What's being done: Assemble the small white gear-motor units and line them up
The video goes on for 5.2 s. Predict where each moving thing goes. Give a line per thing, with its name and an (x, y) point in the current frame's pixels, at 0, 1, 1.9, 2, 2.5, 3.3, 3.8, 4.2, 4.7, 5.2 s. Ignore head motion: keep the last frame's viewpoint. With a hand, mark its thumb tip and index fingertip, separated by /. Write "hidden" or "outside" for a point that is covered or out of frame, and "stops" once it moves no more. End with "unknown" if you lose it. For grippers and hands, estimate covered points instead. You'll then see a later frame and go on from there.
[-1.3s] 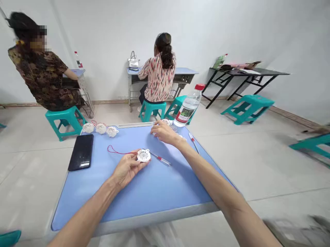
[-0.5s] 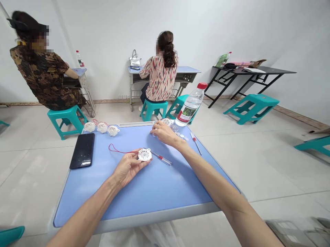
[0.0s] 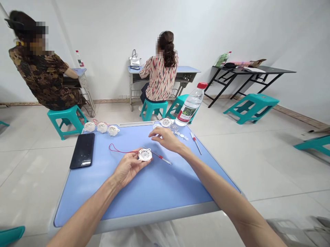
left hand: (145, 162)/(146, 150) (146, 165)/(149, 151) stops
right hand: (153, 138)/(148, 139) (146, 156)/(145, 155) (145, 158)/(143, 157) stops

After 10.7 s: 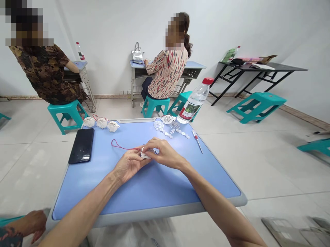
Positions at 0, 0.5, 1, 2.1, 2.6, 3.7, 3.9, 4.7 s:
right hand: (147, 152)/(142, 155) (147, 151)/(145, 152) (146, 153)/(145, 152) (148, 153)/(147, 152) (147, 153)/(146, 153) (147, 153)/(145, 153) (152, 147)/(149, 149) (160, 126)/(156, 127)

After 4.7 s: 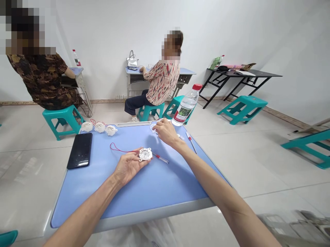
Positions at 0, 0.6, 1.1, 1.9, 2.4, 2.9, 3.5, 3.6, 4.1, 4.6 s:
right hand: (157, 130)/(153, 131) (157, 132)/(153, 132) (155, 133)/(153, 134) (154, 134)/(152, 136) (152, 133)/(149, 132) (151, 136)/(148, 137) (149, 152)/(147, 150) (149, 152)/(147, 152) (148, 156)/(145, 155) (148, 156)/(144, 156)

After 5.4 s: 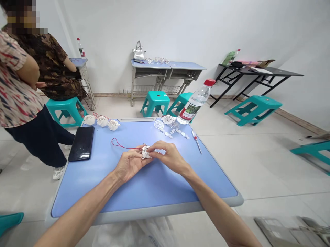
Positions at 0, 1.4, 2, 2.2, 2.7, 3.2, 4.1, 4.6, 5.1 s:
left hand: (143, 156)/(149, 148) (144, 159)/(150, 151) (144, 162)/(148, 154) (144, 162)/(148, 154) (144, 160)/(149, 154) (144, 160)/(149, 153) (145, 159)/(152, 150) stops
right hand: (150, 153)/(146, 152) (149, 154)/(144, 155) (150, 156)/(147, 157) (150, 156)/(147, 158) (151, 156)/(147, 157) (151, 156)/(147, 157) (152, 155)/(149, 153) (151, 155)/(153, 158) (152, 155)/(151, 157)

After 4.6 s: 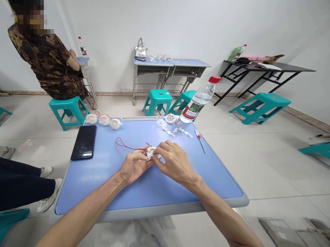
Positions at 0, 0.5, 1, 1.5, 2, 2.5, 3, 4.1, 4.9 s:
left hand: (148, 159)/(154, 151) (148, 159)/(154, 150) (151, 161)/(156, 151) (154, 154)/(155, 148) (156, 154)/(155, 149) (156, 157)/(155, 148) (157, 156)/(155, 147) (153, 160)/(154, 146) (151, 159)/(153, 146)

